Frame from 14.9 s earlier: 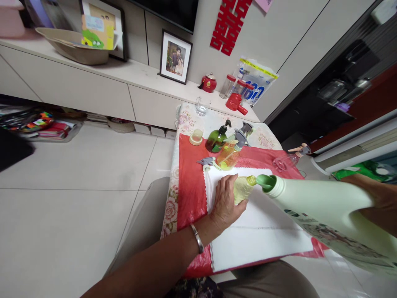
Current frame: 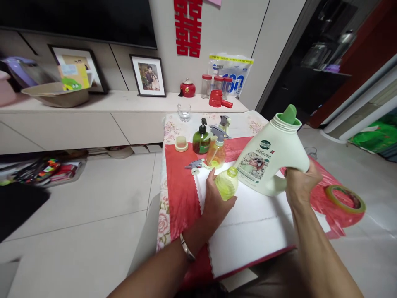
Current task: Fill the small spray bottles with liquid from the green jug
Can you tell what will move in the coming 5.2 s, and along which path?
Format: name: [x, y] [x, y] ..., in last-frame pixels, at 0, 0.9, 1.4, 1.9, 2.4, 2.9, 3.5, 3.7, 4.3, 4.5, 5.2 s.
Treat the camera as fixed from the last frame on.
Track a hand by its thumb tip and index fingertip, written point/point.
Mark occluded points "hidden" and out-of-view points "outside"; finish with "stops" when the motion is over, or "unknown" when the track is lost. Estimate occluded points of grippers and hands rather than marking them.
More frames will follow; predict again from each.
yellow translucent spray bottle: [226, 183] [228, 187] [228, 187] [228, 187] [228, 187] [228, 187] [230, 184] [235, 192] [240, 198] stops
large pale green jug: [272, 157] [289, 164] stops
grey trigger spray head with tube: [195, 166] [195, 166] [195, 166] [198, 157] [257, 186] [298, 187] [374, 205] [374, 209] [301, 186] [267, 177] [253, 178]
left hand: [233, 197]/[214, 170] [194, 181]/[187, 177] [209, 186]/[200, 183] [203, 201]/[200, 187] [254, 239]/[252, 227] [248, 214]/[247, 204] [241, 196]/[230, 170] [245, 206]/[235, 176] [248, 214]/[240, 180] stops
right hand: [288, 166]/[289, 161] [325, 182]/[348, 170] [325, 188]/[344, 175] [287, 200]/[287, 190] [256, 214]/[242, 201] [306, 209]/[287, 203] [364, 206]/[371, 196] [363, 211]/[366, 197] [287, 200]/[294, 187] [263, 193]/[264, 178] [250, 192]/[250, 177]

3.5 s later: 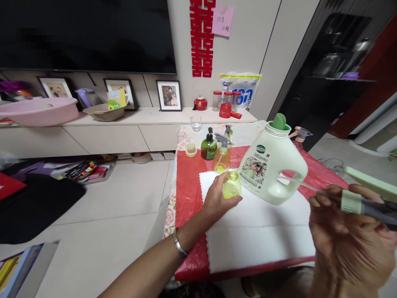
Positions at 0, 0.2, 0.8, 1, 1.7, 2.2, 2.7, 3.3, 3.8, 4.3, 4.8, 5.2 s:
yellow translucent spray bottle: [231, 186] [235, 194] [241, 201] [242, 201] [241, 200] [237, 202] [237, 204] [236, 205] [234, 202] [236, 204] stops
grey trigger spray head with tube: [367, 206] [365, 209] [298, 189] [267, 181] [254, 181] [245, 180] [246, 182] [245, 180] [245, 180] [247, 183] [250, 187] [243, 187]
left hand: [241, 198]/[231, 173] [244, 208]/[236, 178] [247, 216]/[240, 183] [249, 217]/[241, 183] [249, 214]/[239, 182] [238, 190]/[238, 182] [235, 188]/[237, 183] [236, 190]/[236, 184] [242, 192]/[238, 183] [235, 189]/[233, 182] [237, 190]/[237, 184] [233, 188]/[236, 184]
right hand: [346, 202]/[358, 195] [342, 205]/[349, 194] [277, 198]/[285, 186] [258, 193]/[261, 180] [246, 192]/[247, 178] [243, 192]/[239, 181] [239, 194]/[242, 186] [239, 193]/[243, 186] [241, 198]/[241, 186] [242, 194]/[238, 185] stops

